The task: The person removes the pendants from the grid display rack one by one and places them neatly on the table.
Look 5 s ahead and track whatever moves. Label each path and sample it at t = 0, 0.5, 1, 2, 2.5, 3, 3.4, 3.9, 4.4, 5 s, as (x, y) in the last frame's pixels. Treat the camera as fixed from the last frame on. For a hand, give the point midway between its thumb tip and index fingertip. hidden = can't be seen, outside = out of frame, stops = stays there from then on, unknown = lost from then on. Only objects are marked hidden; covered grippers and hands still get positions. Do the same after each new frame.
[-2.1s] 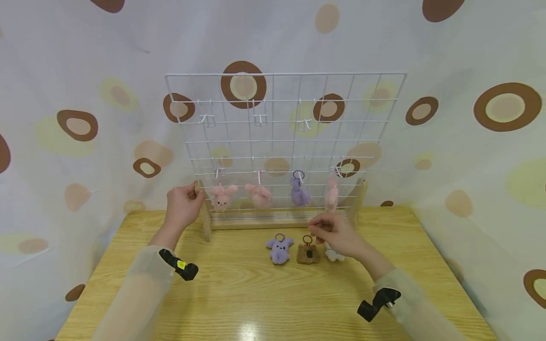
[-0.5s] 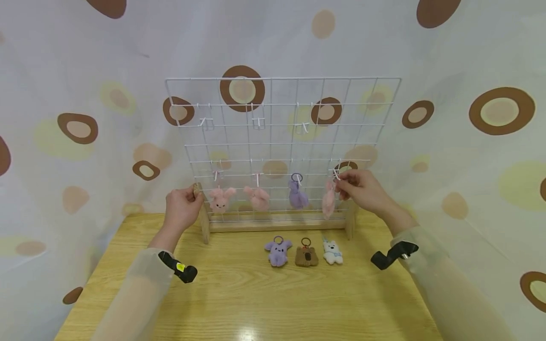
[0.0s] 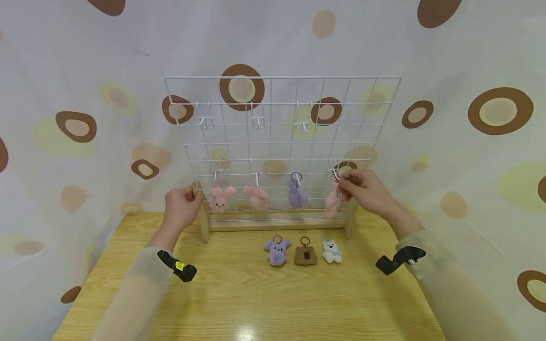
pink plush bunny pendant: (333, 201) (332, 210) (329, 222) (314, 240) (298, 255) (287, 269) (278, 274) (260, 282) (245, 276) (243, 268)
right hand: (341, 183) (340, 190) (338, 201) (322, 218) (306, 234) (295, 249) (285, 255) (266, 262) (252, 256) (247, 242)

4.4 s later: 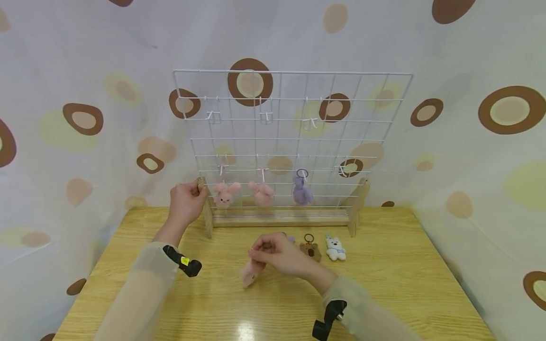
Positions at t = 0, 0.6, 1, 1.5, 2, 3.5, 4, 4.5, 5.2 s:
pink plush bunny pendant: (251, 272) (248, 264) (249, 265) (259, 255) (266, 267) (242, 259) (241, 255) stops
right hand: (258, 253) (252, 239) (254, 241) (263, 235) (265, 241) (252, 227) (251, 226) (266, 223) (299, 205)

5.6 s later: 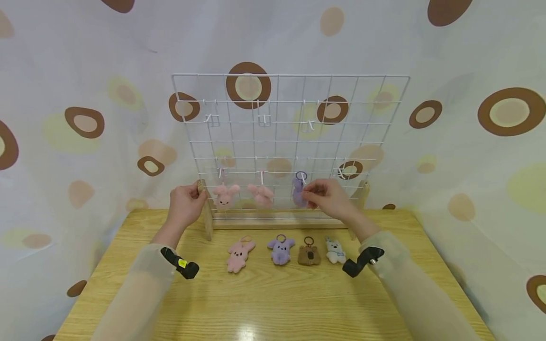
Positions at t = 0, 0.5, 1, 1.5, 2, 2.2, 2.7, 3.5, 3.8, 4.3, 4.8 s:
purple plush pendant: (299, 194) (300, 195) (299, 194) (300, 193) (297, 194) (297, 195) (299, 199) (309, 214) (321, 219) (329, 235) (341, 253)
right hand: (308, 193) (309, 182) (308, 181) (309, 178) (307, 179) (306, 180) (307, 184) (319, 195) (329, 206) (340, 223) (352, 240)

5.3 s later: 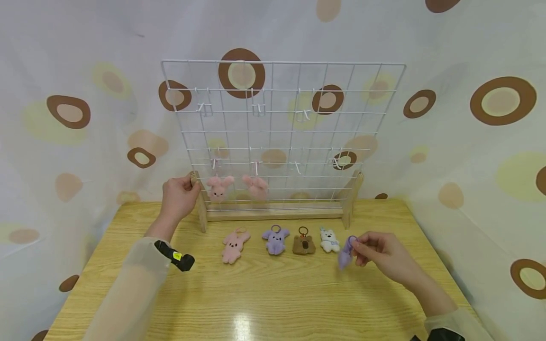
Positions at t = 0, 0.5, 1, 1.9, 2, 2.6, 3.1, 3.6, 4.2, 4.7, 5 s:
purple plush pendant: (345, 256) (344, 275) (325, 268) (340, 273) (342, 272) (343, 271) (337, 271) stops
right hand: (355, 244) (351, 264) (337, 259) (354, 265) (356, 264) (342, 248) (338, 240) (330, 228) (312, 212) (288, 200) (272, 192)

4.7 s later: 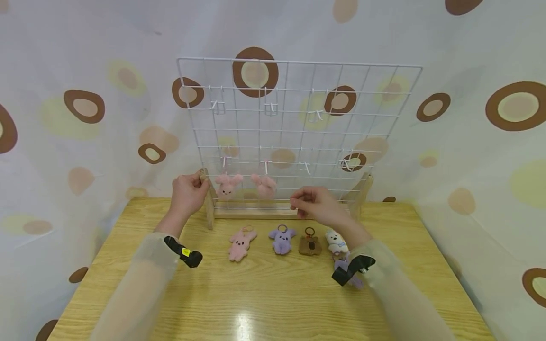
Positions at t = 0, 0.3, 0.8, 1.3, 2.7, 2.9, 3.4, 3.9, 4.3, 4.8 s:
pink plush bunny pendant: (264, 187) (264, 187) (263, 187) (260, 187) (274, 207) (277, 211) (283, 226) (297, 258) (306, 289) (314, 284)
right hand: (296, 201) (281, 192) (273, 177) (264, 174) (277, 187) (286, 193) (292, 210) (302, 243) (312, 271) (325, 259)

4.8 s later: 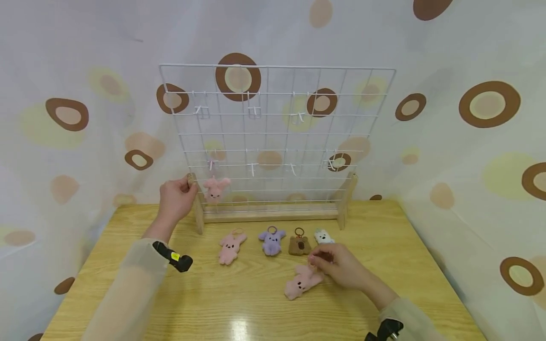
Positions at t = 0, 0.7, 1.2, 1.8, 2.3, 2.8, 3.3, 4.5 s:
right hand: (313, 257) (296, 247) (292, 245) (286, 229) (274, 215) (249, 202) (227, 191) (218, 172)

